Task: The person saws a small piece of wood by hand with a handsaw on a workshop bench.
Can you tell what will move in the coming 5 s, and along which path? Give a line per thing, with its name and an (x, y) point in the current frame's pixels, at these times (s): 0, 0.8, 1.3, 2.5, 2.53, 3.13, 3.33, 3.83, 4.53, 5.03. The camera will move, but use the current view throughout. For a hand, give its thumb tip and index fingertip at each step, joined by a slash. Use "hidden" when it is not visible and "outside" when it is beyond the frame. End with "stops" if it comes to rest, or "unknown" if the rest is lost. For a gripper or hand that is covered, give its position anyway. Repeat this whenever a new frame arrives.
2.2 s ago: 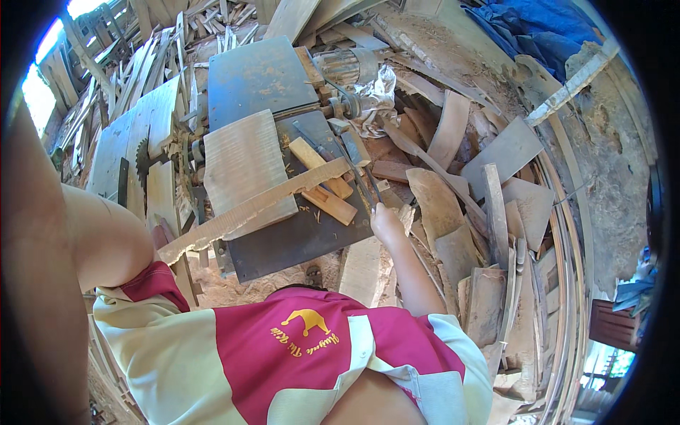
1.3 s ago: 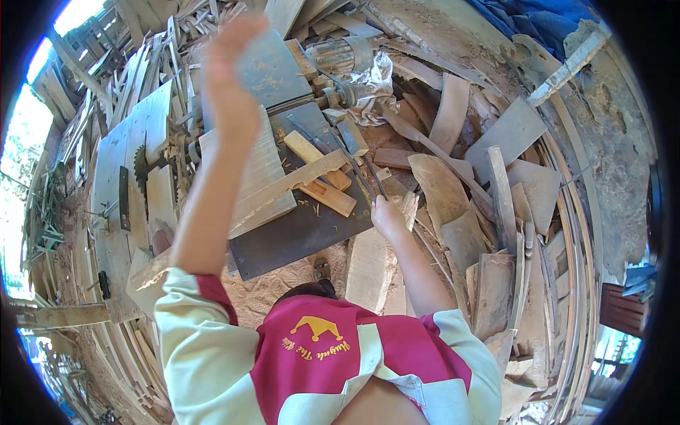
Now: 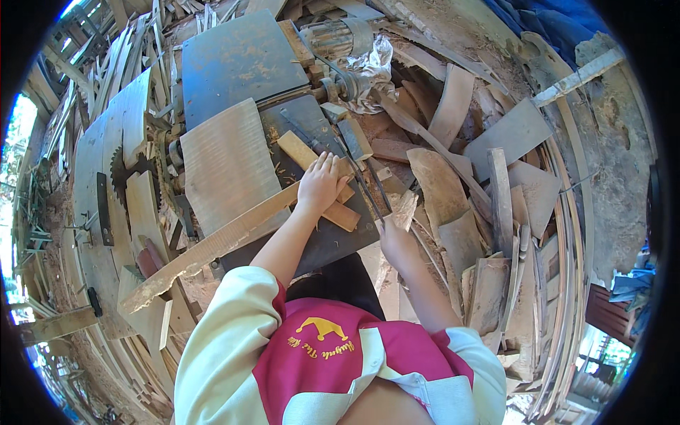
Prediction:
long metal file: (359, 181) (359, 180) (341, 140) (366, 189) (365, 189) (345, 149) (366, 189) (343, 144) (344, 145) (363, 185)
right hand: (382, 230)/(387, 227) (380, 230)/(385, 227) (360, 179)/(362, 180) (390, 242)/(394, 241) (390, 241)/(395, 240) (364, 192)/(368, 191) (389, 237)/(393, 237) (360, 184)/(364, 183) (362, 182)/(365, 183) (387, 233)/(391, 232)

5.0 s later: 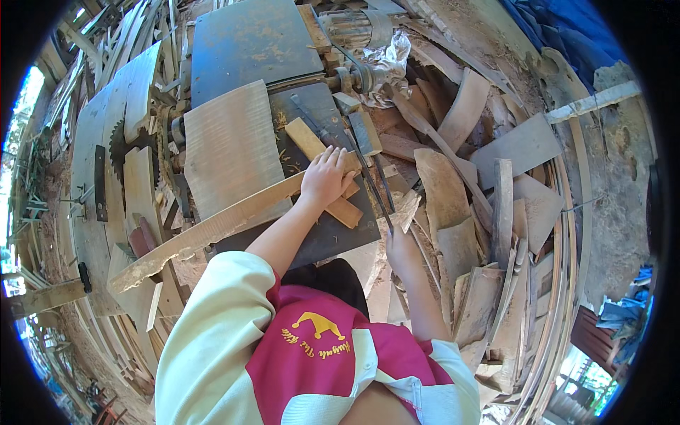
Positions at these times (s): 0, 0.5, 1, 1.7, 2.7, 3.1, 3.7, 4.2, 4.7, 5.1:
long metal file: (369, 181) (354, 145) (366, 178) (352, 138) (365, 168) (354, 139) (354, 154) (351, 146) (356, 156) (369, 188)
left hand: (352, 172)/(341, 149) (353, 173)/(342, 147) (353, 172)/(343, 148) (354, 172)/(344, 145) (350, 170)/(339, 146) (350, 169)/(339, 144) (344, 187)/(337, 157) (347, 184)/(340, 160) stops
right hand: (388, 232)/(392, 232) (366, 186)/(369, 185) (381, 229)/(387, 229) (368, 183)/(372, 184) (381, 213)/(385, 214) (371, 185)/(373, 184) (366, 195)/(370, 197) (363, 187)/(367, 190) (369, 203)/(373, 205) (384, 244)/(389, 244)

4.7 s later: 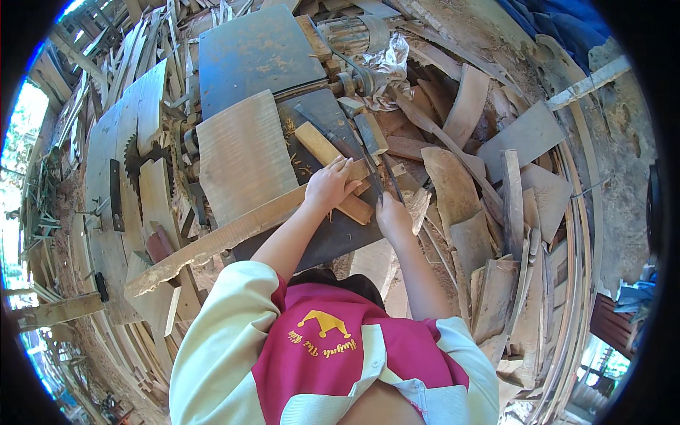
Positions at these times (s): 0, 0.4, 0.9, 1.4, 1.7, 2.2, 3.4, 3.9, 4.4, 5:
long metal file: (363, 156) (378, 186) (373, 170) (369, 162) (384, 197) (370, 167) hidden (361, 143) (373, 178) (373, 180)
right hand: (379, 201)/(383, 202) (397, 240)/(401, 240) (392, 214)/(396, 215) (384, 206)/(389, 207) (402, 244)/(407, 244) (389, 209)/(395, 211) unknown

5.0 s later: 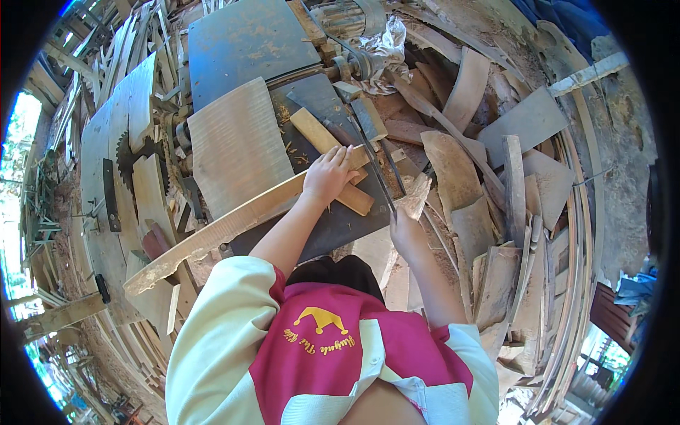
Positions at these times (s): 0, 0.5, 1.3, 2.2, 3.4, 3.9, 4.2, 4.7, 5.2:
long metal file: (373, 167) (370, 156) (381, 175) (378, 169) (379, 178) (363, 137) (381, 178) (362, 143) (379, 176)
right hand: (392, 216)/(398, 218) (389, 201)/(393, 202) (401, 227)/(407, 230) (398, 221)/(404, 223) (398, 235)/(404, 234) (375, 175)/(380, 178) (398, 229)/(403, 229) (380, 187)/(386, 191) (401, 230)/(407, 231)

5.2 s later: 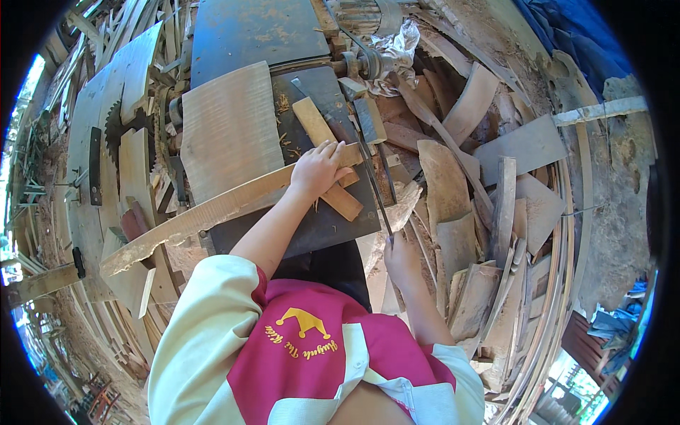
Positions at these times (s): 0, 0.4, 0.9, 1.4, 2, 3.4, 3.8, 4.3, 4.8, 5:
long wooden strip with a rough edge: (228, 203) (226, 205) (226, 203) (230, 202) (229, 201) (223, 201) (225, 200) (226, 195) (226, 189) (229, 188)
long metal file: (372, 181) (358, 134) (371, 183) (358, 125) (375, 172) (357, 140) (369, 163) (360, 143) (347, 120) (338, 104)
right hand: (387, 239)/(392, 241) (374, 186)/(378, 190) (388, 242)/(393, 242) (369, 171)/(373, 174) (394, 226)/(398, 229) (371, 185)/(375, 187) (385, 216)/(390, 218) (373, 190)/(378, 192) (368, 168)/(372, 171) (360, 148)/(361, 150)

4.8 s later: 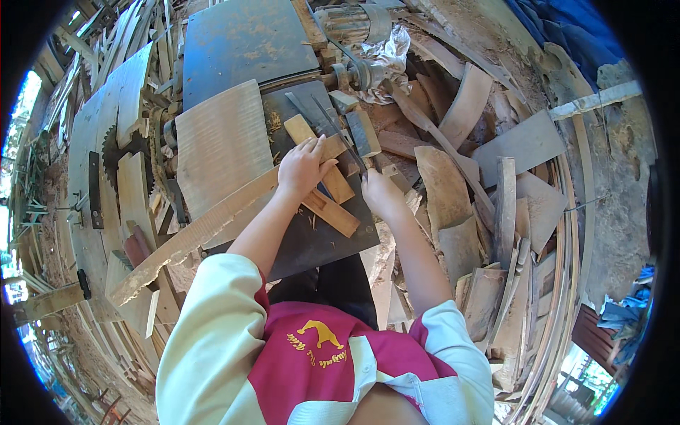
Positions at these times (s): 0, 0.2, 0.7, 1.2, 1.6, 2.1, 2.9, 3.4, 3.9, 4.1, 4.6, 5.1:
long wooden strip with a rough edge: (224, 210) (227, 209) (223, 213) (224, 214) (223, 214) (224, 217) (225, 216) (232, 210) (221, 217) (221, 219) (208, 235) (219, 236)
long metal file: (340, 134) (330, 118) (362, 172) (334, 120) (352, 148) (348, 141) (365, 171) (357, 144) (323, 141) (286, 132) (263, 143) (266, 137)
left hand: (335, 161)/(322, 136) (336, 160)/(322, 135) (338, 161)/(321, 135) (340, 161)/(322, 137) (342, 160)/(324, 138) (343, 164)/(324, 141) (343, 165)/(325, 142) (340, 164)/(323, 138) (281, 220)/(280, 218) (249, 270)/(250, 269) (181, 293)/(174, 285) (102, 296)/(91, 308)
right hand: (364, 180)/(369, 183) (354, 161)/(356, 162) (384, 221)/(391, 222) (356, 159)/(362, 163) (374, 198)/(379, 197) (371, 189)/(377, 192) (382, 221)/(388, 223) (366, 183)/(371, 189) (340, 171)/(353, 168) (323, 166)/(338, 156) (317, 166)/(318, 141) (307, 146)/(316, 131)

